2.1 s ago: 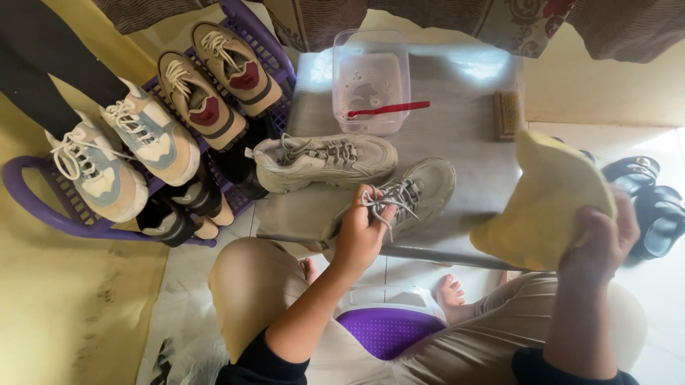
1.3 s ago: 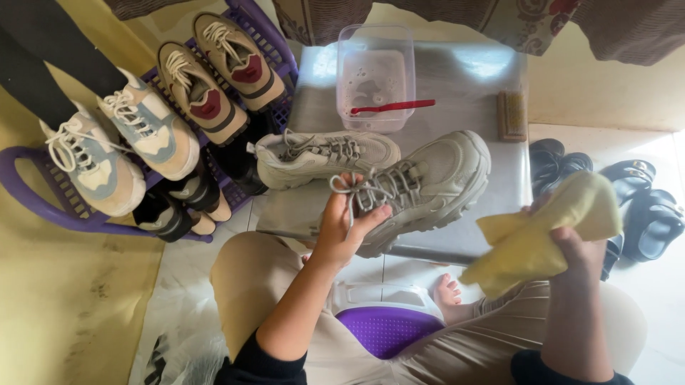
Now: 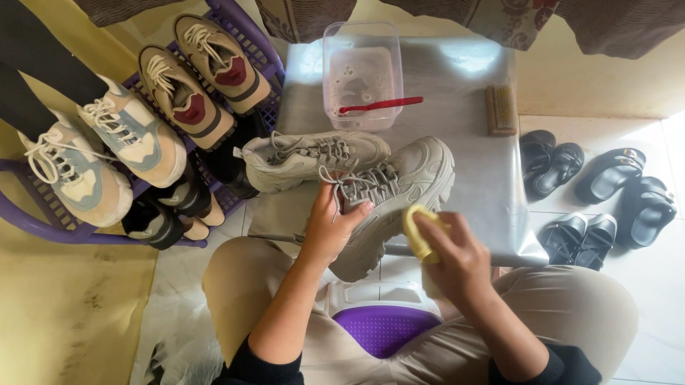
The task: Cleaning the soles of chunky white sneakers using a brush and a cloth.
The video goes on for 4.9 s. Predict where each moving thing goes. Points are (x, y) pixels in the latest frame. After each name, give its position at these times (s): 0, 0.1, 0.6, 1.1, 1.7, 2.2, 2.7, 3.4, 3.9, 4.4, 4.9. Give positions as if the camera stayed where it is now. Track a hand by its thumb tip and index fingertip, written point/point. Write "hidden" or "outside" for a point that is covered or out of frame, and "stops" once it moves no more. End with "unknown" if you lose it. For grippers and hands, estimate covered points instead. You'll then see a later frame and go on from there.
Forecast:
chunky off-white sneaker: (392, 201) (393, 200) (391, 203) (392, 209) (385, 210) (373, 215) stops
yellow cloth: (424, 246) (441, 241) (448, 242) (459, 250) (425, 261) (440, 257) (436, 250) (440, 242) (433, 251) (441, 247) (440, 265)
left hand: (371, 203)/(348, 172) (369, 202)/(345, 171) (368, 205)/(344, 169) (370, 212)/(351, 176) (371, 209)/(341, 182) (366, 214)/(339, 192) (378, 223)/(361, 203) stops
right hand: (431, 242)/(416, 219) (445, 229)/(441, 205) (446, 231)/(448, 200) (457, 236)/(454, 212) (429, 260)/(417, 236) (437, 250)/(430, 228) (431, 240)/(431, 210) (437, 233)/(436, 202) (429, 238)/(427, 208) (439, 236)/(436, 205) (427, 245)/(421, 216)

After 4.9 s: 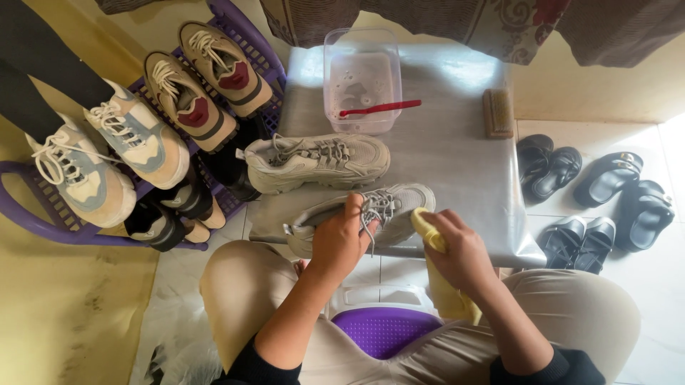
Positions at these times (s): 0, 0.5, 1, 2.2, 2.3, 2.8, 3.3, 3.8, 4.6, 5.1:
chunky off-white sneaker: (369, 216) (379, 222) (382, 219) (388, 206) (388, 206) (387, 205) (384, 209) (386, 208) (401, 202) (399, 203)
yellow cloth: (439, 264) (463, 257) (468, 243) (454, 258) (449, 268) (439, 289) (463, 255) (451, 263) (418, 281) (422, 282)
left hand: (377, 224)/(360, 203) (394, 253)/(401, 250) (395, 254)/(399, 249) (387, 214)/(382, 203) (387, 214)/(382, 202) (387, 214)/(381, 201) (363, 213)/(345, 193) (351, 256)/(337, 200) (382, 245)/(356, 203) (379, 246)/(354, 203)
right hand: (425, 245)/(420, 216) (454, 226)/(453, 195) (463, 216)/(468, 185) (450, 225)/(457, 206) (441, 236)/(446, 215) (420, 262)/(425, 230) (459, 229)/(465, 201) (447, 236)/(452, 208) (411, 251)/(415, 224) (412, 257)/(410, 230)

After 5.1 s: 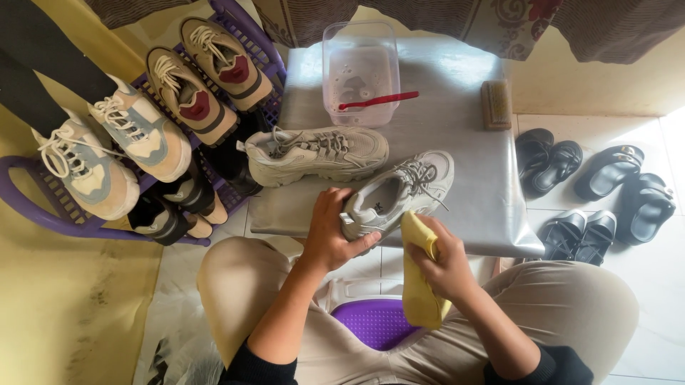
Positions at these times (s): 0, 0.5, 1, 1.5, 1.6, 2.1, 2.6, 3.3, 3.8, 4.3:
chunky off-white sneaker: (398, 194) (392, 194) (416, 213) (410, 213) (406, 209) (400, 206) (406, 199) stops
yellow cloth: (421, 272) (424, 266) (499, 235) (483, 240) (482, 241) (456, 256) (432, 247) (433, 250) (416, 247) (437, 240)
left hand: (378, 235)/(354, 193) (365, 232)/(344, 185) (376, 238)/(393, 231) (374, 256)/(361, 182) (357, 217)/(319, 165) (385, 229)/(334, 187) (401, 241)/(347, 194) (401, 245)/(334, 192) (400, 240)/(335, 190) (399, 235)/(332, 185)
right hand: (411, 247)/(409, 220) (421, 234)/(433, 213) (511, 211)/(529, 183) (484, 213)/(492, 186) (484, 212)/(493, 184) (449, 235)/(457, 207) (427, 229)/(436, 203) (429, 229)/(438, 204) (412, 243)/(413, 224) (432, 236)/(434, 208)

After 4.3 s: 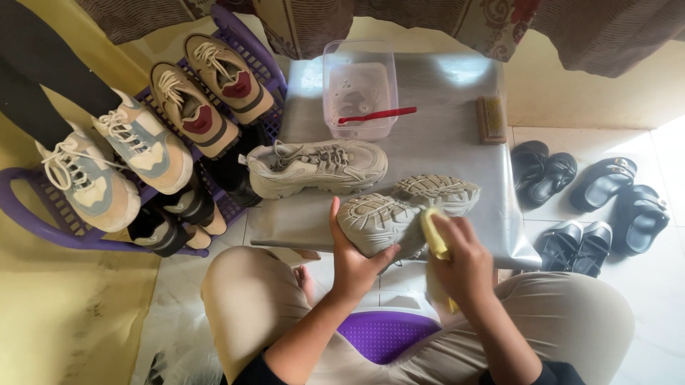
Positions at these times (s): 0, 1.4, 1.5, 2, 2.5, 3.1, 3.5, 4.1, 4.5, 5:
yellow cloth: (437, 251) (440, 258) (459, 249) (463, 244) (463, 246) (461, 243) (470, 238) (425, 273) (439, 257) (447, 253)
right hand: (431, 246)/(433, 219) (441, 246)/(433, 217) (463, 233)/(465, 203) (468, 218)/(476, 195) (470, 214)/(480, 195) (464, 215)/(473, 193) (476, 207)/(483, 186) (411, 252)/(412, 227) (434, 232)/(442, 210) (449, 228)/(461, 206)

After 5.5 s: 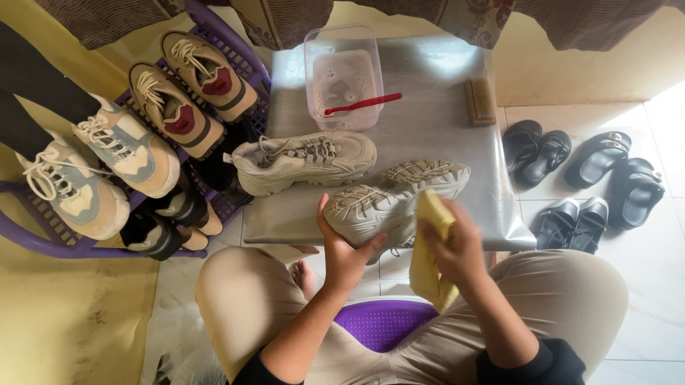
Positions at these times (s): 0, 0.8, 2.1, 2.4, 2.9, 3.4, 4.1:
yellow cloth: (430, 250) (433, 251) (427, 255) (423, 261) (416, 269) (455, 230) (450, 229)
left hand: (386, 236)/(324, 194) (384, 235)/(323, 196) (386, 235)/(324, 194) (385, 236)/(324, 195) (391, 239)/(328, 196) (385, 236)/(325, 196) (377, 225)/(323, 198)
right hand: (420, 224)/(427, 199) (427, 223)/(433, 196) (419, 223)/(428, 197) (401, 242)/(406, 215) (401, 240)/(403, 214) (461, 204)/(471, 184) (450, 210)/(457, 187)

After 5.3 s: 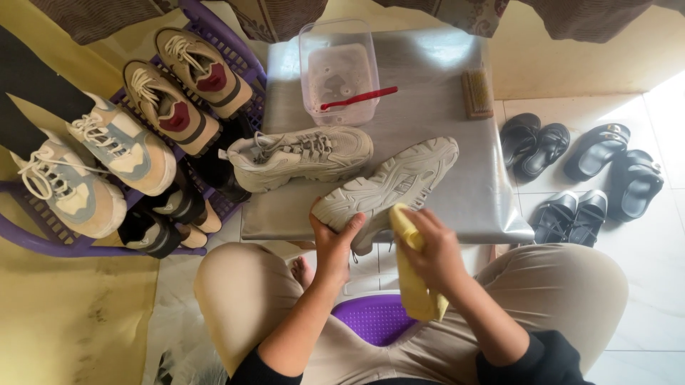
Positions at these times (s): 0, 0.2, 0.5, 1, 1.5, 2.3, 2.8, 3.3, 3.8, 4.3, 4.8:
yellow cloth: (413, 264) (403, 273) (423, 240) (396, 268) (397, 270) (397, 268) (426, 242) (429, 231) (438, 225) (456, 211) (459, 204)
left hand: (366, 212)/(322, 196) (363, 213)/(323, 200) (365, 213)/(321, 198) (362, 213)/(320, 198) (362, 212)/(319, 197) (361, 212)/(320, 199) (360, 212)/(323, 201) (363, 212)/(323, 199) (367, 213)/(322, 198) (363, 210)/(323, 197) (349, 214)/(311, 188)
right hand: (395, 238)/(398, 213) (382, 249)/(375, 229) (415, 215)/(421, 194) (379, 256)/(372, 233) (380, 257)/(372, 234) (380, 255)/(373, 233) (422, 213)/(427, 194) (424, 206)/(430, 186) (423, 195)/(429, 171) (442, 182)/(446, 157) (453, 174)/(460, 149)

